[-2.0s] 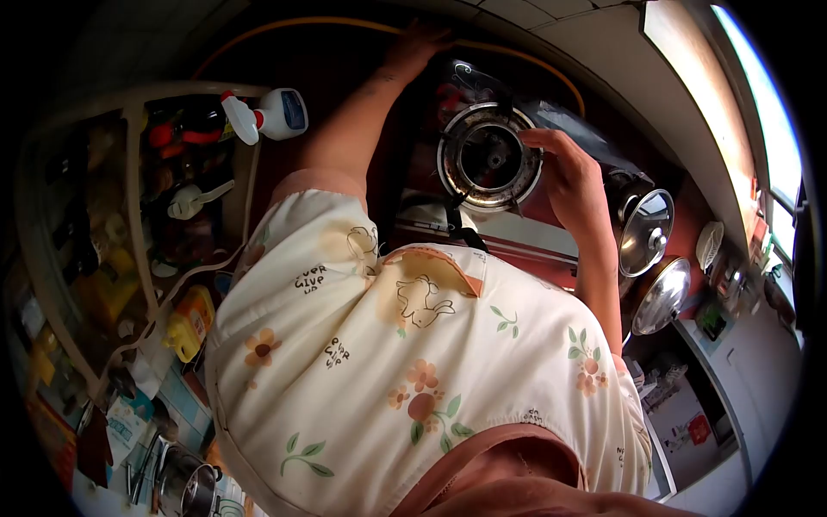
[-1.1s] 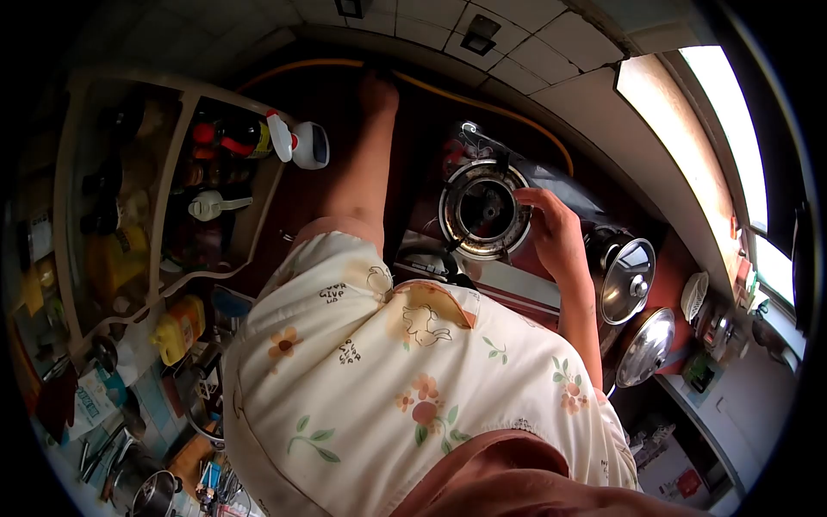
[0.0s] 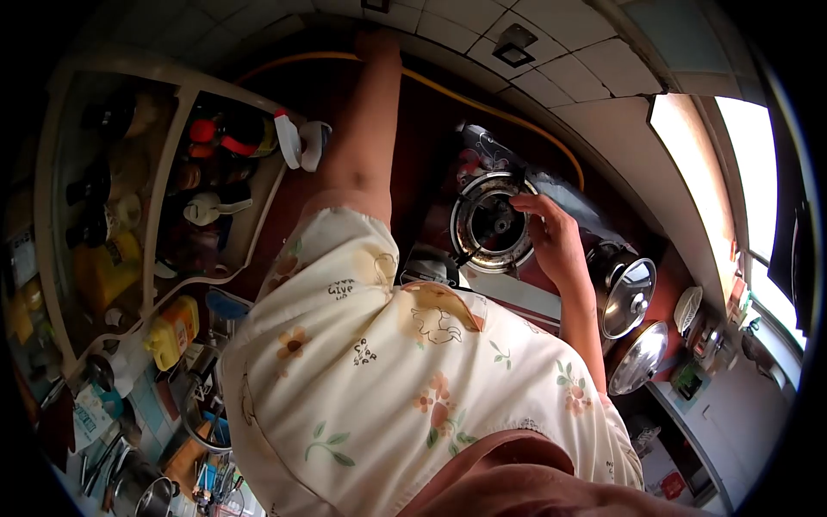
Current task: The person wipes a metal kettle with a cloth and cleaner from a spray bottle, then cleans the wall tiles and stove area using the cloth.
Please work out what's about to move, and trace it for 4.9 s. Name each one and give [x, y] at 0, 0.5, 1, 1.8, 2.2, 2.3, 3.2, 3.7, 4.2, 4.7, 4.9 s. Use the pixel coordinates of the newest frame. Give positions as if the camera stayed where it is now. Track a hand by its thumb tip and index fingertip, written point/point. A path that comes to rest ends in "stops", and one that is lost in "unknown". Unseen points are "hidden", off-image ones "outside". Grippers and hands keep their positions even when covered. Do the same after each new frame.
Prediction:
dark purple cloth: [379, 30] [433, 9] [445, 32] outside outside outside [718, 144] [618, 96] [535, 100] [518, 87] [463, 62]
left hand: [389, 29]/[388, 26] [449, 19]/[424, 3] [452, 44]/[438, 32] outside outside unknown
right hand: [536, 221]/[519, 202] [538, 241]/[519, 220] [533, 253]/[514, 232] [556, 274]/[540, 257] [552, 293]/[540, 274] [558, 294]/[546, 275] [578, 301]/[574, 286] [565, 295]/[563, 279] [570, 287]/[569, 270] [581, 280]/[579, 263] [584, 286]/[582, 270]

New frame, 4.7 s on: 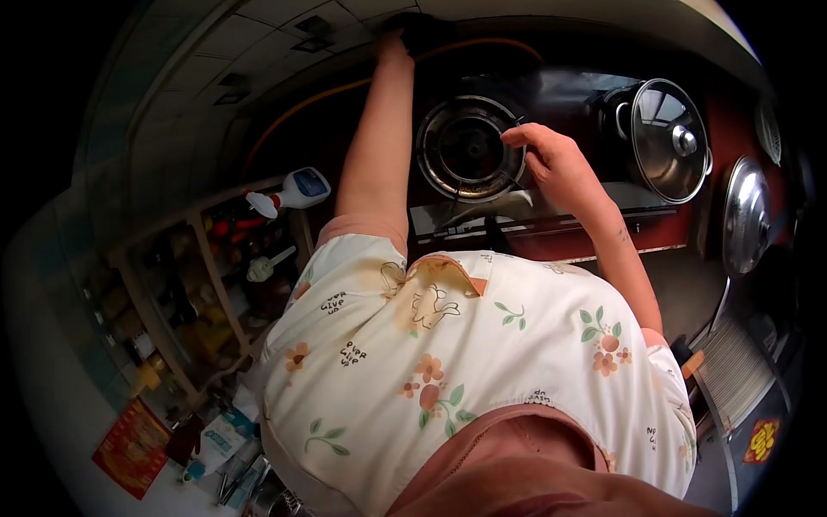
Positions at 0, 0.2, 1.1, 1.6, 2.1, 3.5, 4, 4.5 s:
dark purple cloth: [413, 28] [361, 49] [451, 29] [499, 4] [480, 30] [610, 2] outside outside
left hand: [378, 37]/[381, 38] [355, 43]/[357, 43] [450, 11]/[447, 10] outside [476, 28]/[474, 9] [443, 175]/[450, 166] [436, 187]/[446, 177] [439, 186]/[449, 178]
right hand: [529, 152]/[511, 137] [553, 155]/[536, 141] [602, 169]/[590, 154] [605, 157]/[591, 141] [593, 149]/[582, 125] outside [568, 1]/outside outside

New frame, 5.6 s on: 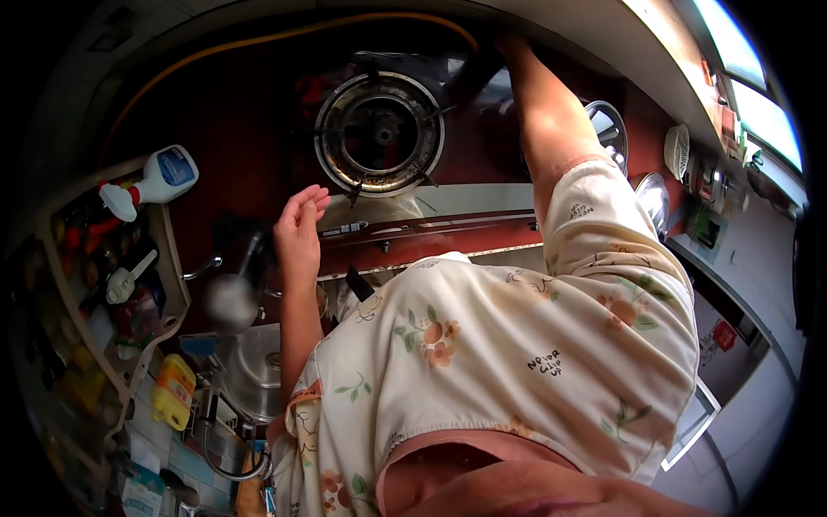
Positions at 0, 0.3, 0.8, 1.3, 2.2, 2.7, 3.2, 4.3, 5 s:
dark purple cloth: [499, 35] [491, 33] [487, 28] [439, 21] [227, 54] [211, 59] [234, 129] [174, 45] outside
left hand: [310, 198]/[319, 186] [318, 179]/[327, 168] [323, 180]/[331, 169] [311, 199]/[321, 185] [308, 220]/[316, 208] [298, 239]/[304, 228] [289, 242]/[299, 231] [177, 43]/[171, 42] outside
right hand: [497, 29]/[511, 19] [490, 31]/[498, 21] [481, 14]/[485, 9] [423, 24]/[424, 18] [220, 95]/[219, 79] [217, 83]/[197, 60] [237, 154]/[218, 158] [398, 152]/[372, 141] [364, 142]/[340, 129]

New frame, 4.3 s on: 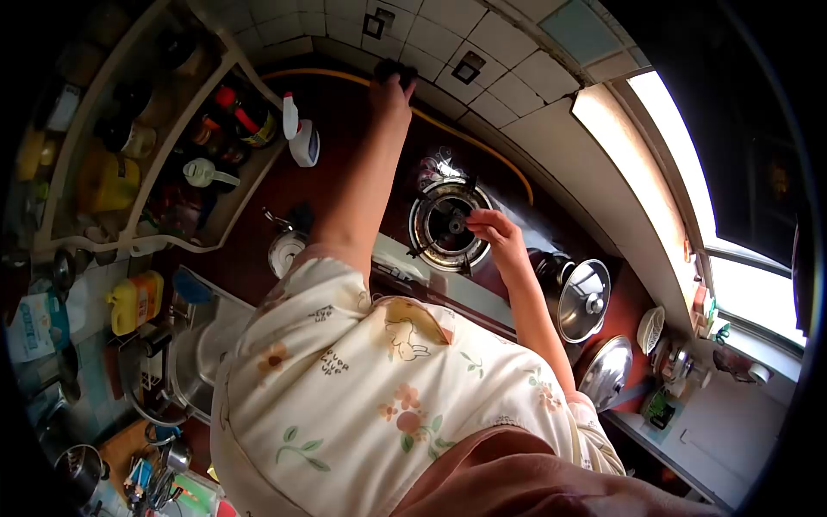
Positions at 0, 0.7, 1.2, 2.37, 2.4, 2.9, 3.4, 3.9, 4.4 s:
dark purple cloth: [394, 74] [417, 33] outside outside outside outside outside outside [308, 24]
left hand: [400, 76]/[391, 69] [424, 29]/[410, 25] outside outside outside outside outside outside [307, 9]/[298, 2]
right hand: [481, 228]/[471, 214] [470, 210]/[460, 197] [466, 212]/[453, 201] [473, 225]/[460, 212] [472, 224]/[459, 210] [463, 220]/[451, 210] [451, 210]/[440, 200] [459, 221]/[445, 208] [454, 211]/[438, 196]

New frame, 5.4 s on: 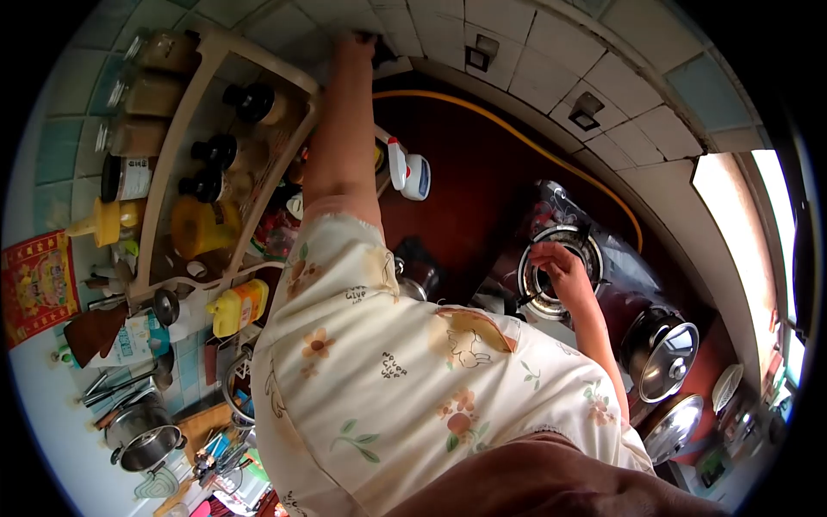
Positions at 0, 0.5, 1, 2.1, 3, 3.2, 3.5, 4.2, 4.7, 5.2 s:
dark purple cloth: [377, 48] [390, 56] [377, 37] [339, 57] [324, 65] [390, 36] [404, 41] [416, 49] [408, 52] [420, 45]
left hand: [373, 29]/[364, 34] [360, 36]/[365, 37] [367, 14]/[350, 19] [359, 29]/[357, 30] [344, 35]/[344, 35] [369, 28]/[368, 28] [398, 37]/[400, 34] [420, 49]/[427, 51] [370, 32]/[376, 31] [433, 41]/[437, 45]
right hand: [547, 269]/[534, 251] [537, 268]/[527, 253] [536, 264]/[522, 247] [643, 140]/[642, 125] stops

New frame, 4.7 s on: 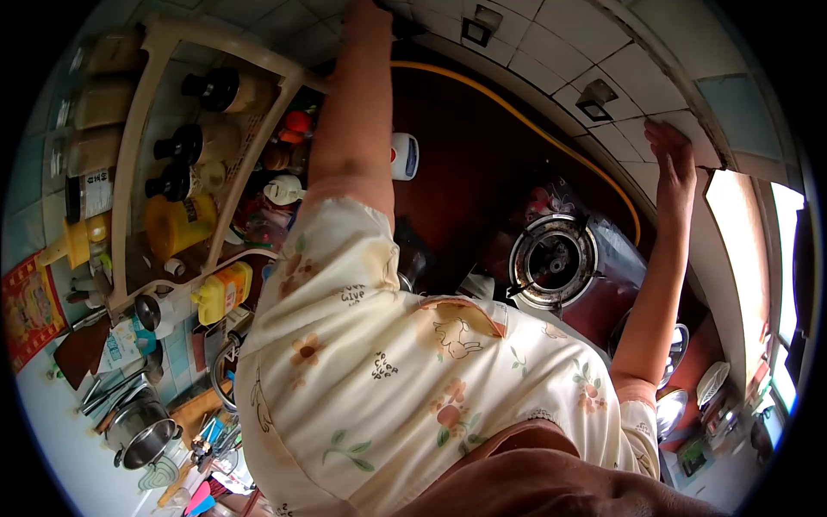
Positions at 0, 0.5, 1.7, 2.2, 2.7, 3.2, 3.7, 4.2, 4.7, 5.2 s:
dark purple cloth: [398, 21] [412, 14] [542, 215] [393, 212] [371, 209] [374, 212] [379, 215] stops
white spray bottle: [403, 156] [403, 156] [403, 156] [403, 156] [388, 138] [411, 105] [406, 107] [407, 110] [416, 115] [419, 113]
left hand: outside [426, 10]/[430, 14] [535, 202]/[538, 196] [393, 209]/[396, 198] [368, 205]/[369, 191] [370, 206]/[372, 195] [377, 212]/[374, 194] [379, 213]/[379, 196] [383, 212]/[387, 204] [381, 215]/[385, 207]
right hand: [661, 142]/[662, 125] [660, 145]/[660, 124] [530, 222]/[532, 200] [425, 181]/[432, 134] [372, 149]/[376, 122] [372, 82]/[385, 61] [361, 81]/[376, 64] [373, 77]/[378, 70] [383, 76]/[398, 68] [382, 70]/[403, 60]

